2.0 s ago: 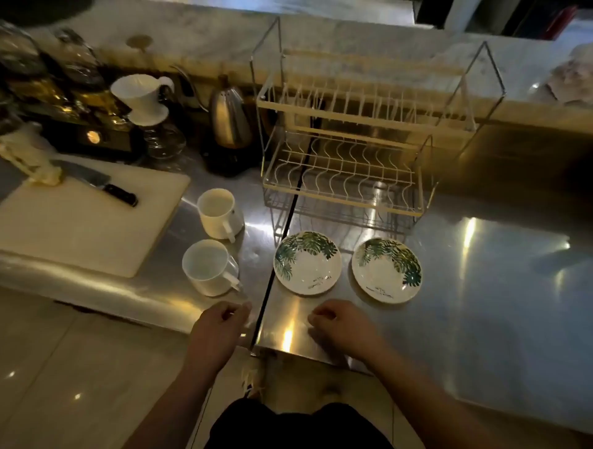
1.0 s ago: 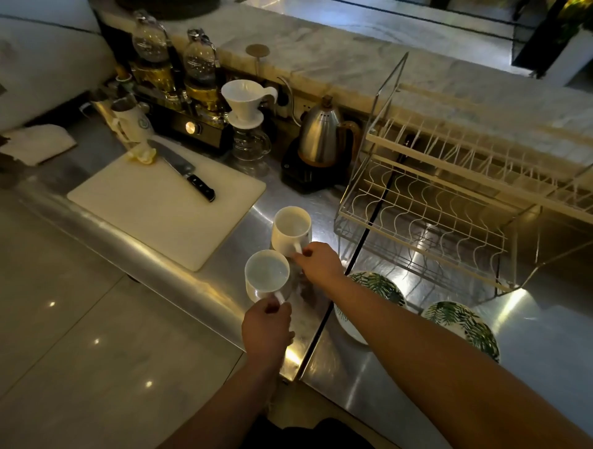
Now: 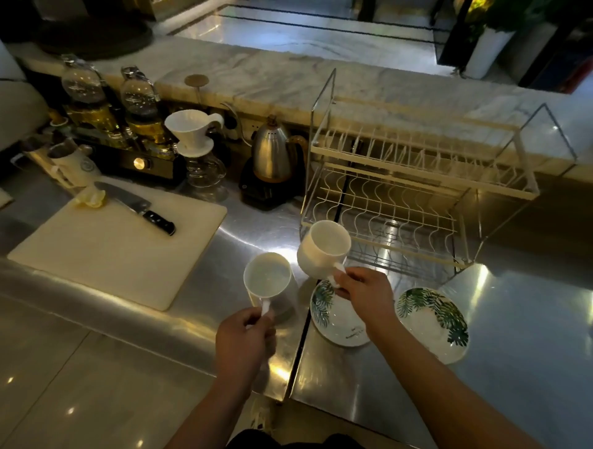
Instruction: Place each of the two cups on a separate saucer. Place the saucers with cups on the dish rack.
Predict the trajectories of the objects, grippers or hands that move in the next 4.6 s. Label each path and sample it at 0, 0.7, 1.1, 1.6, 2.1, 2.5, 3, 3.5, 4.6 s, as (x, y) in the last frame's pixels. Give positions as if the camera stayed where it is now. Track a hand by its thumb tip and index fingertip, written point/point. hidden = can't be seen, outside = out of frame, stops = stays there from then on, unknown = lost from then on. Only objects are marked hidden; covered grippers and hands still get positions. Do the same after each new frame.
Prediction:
wide white cup: (270, 280) (344, 287) (347, 293) (346, 290) (347, 290) (346, 290) (346, 290) (341, 273) (353, 202)
cream white cup: (324, 249) (451, 308) (456, 316) (451, 312) stops
white saucer with green leaf pattern: (345, 311) (345, 311) (345, 311) (345, 311) (345, 311) (345, 311) (344, 310) (346, 294) (359, 219)
left hand: (270, 312)/(277, 319) (333, 314)/(342, 319) (336, 318)/(343, 325) (339, 311)/(343, 315) (311, 308)/(312, 307) (317, 297)/(320, 301) (316, 296)/(320, 302) (311, 287)/(323, 287) (331, 219)/(332, 221)
right hand: (333, 270)/(331, 275) (459, 336)/(456, 339) (465, 341)/(460, 347) (459, 340)/(451, 344) (436, 356)/(434, 360) (378, 322)/(376, 327) (373, 328)/(368, 329) (380, 308)/(374, 308) (388, 218)/(384, 222)

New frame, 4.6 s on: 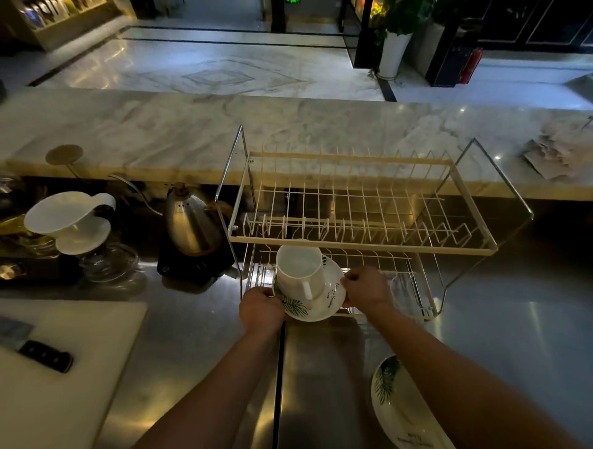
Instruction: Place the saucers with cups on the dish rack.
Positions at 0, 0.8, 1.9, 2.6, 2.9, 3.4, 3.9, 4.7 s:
wide white cup: (300, 269) (299, 265) (287, 238) stops
cream white cup: (434, 396) (434, 396) (434, 396) (434, 396) (434, 396) (434, 396) (431, 391) (407, 351)
white saucer with green leaf pattern: (310, 288) (309, 282) (297, 256) stops
white saucer with green leaf pattern: (411, 405) (411, 405) (411, 405) (411, 405) (411, 405) (411, 405) (412, 403) (384, 363)
left hand: (278, 297)/(280, 297) (280, 294)/(284, 295) (281, 276)/(268, 263) (285, 277)/(274, 265) (290, 296)/(287, 285) (355, 379)/(354, 366) (377, 400)/(383, 403) (354, 338)/(362, 333)
right hand: (343, 279)/(339, 283) (344, 290)/(342, 291) (323, 265)/(326, 263) (324, 261)/(325, 258) (348, 279)/(346, 278) (449, 342)/(444, 347) (457, 405)/(453, 414) (429, 374)/(423, 380)

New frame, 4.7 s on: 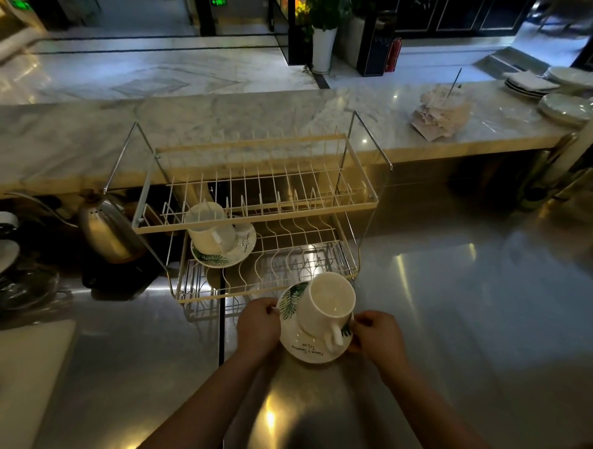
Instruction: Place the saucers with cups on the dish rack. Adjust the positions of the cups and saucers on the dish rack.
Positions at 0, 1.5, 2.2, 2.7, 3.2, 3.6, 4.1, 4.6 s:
cream white cup: (326, 305) (307, 221) (306, 218) (304, 212) (312, 214) (309, 213) (303, 216) (302, 216)
white saucer with green leaf pattern: (315, 323) (302, 242) (302, 237) (301, 237) (304, 237) (301, 237) stops
left hand: (279, 305)/(289, 300) (280, 251)/(282, 245) (279, 252)/(281, 249) (282, 252)/(283, 246) (289, 251)/(293, 250) (283, 252)/(285, 246) stops
right hand: (351, 323)/(344, 328) (323, 251)/(327, 247) (317, 248)/(315, 243) (308, 230)/(308, 236) (318, 231)/(316, 235) (316, 230)/(314, 234) (310, 233)/(309, 238) (305, 233)/(305, 238)

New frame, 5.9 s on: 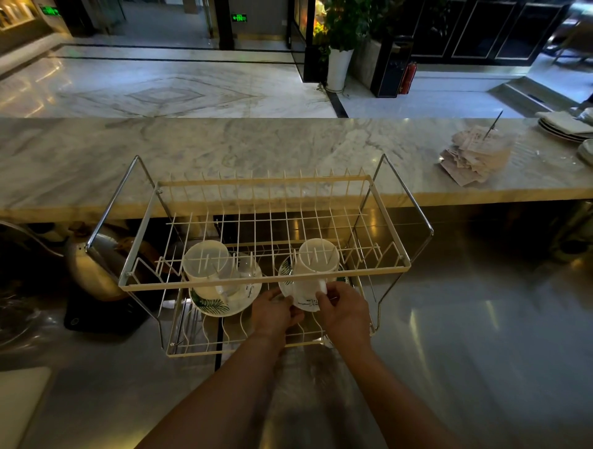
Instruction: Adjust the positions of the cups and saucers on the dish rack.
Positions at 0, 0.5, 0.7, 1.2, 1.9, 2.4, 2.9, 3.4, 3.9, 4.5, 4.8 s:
wide white cup: (210, 268) (210, 268) (210, 268) (210, 268) (231, 267) (240, 269) (236, 270) (238, 272) (234, 273) stops
left hand: (289, 298)/(286, 289) (291, 300)/(290, 293) (281, 312)/(281, 307) (210, 320)/(217, 322) (204, 308)/(205, 305) (210, 308)/(209, 294) (214, 308)/(218, 301) (223, 313)/(224, 307) (214, 317)/(221, 305) (214, 313)/(216, 301) (214, 309)/(214, 299)
right hand: (318, 291)/(320, 289) (320, 296)/(325, 287) (323, 312)/(323, 306) (233, 293)/(234, 298) (245, 273)/(252, 290) (253, 281)/(255, 293) (238, 289)/(240, 295) (250, 307)/(251, 304) (241, 313)/(243, 298) (224, 303)/(226, 303) (222, 307)/(225, 306)

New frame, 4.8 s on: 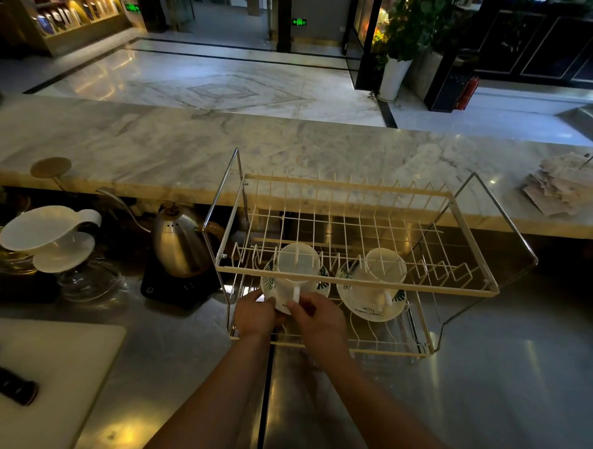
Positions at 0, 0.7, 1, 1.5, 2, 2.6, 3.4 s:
right hand: (290, 301)/(291, 300) (364, 329)/(361, 326) (385, 318)/(385, 317) (386, 319)/(383, 316) (383, 322)/(381, 315) stops

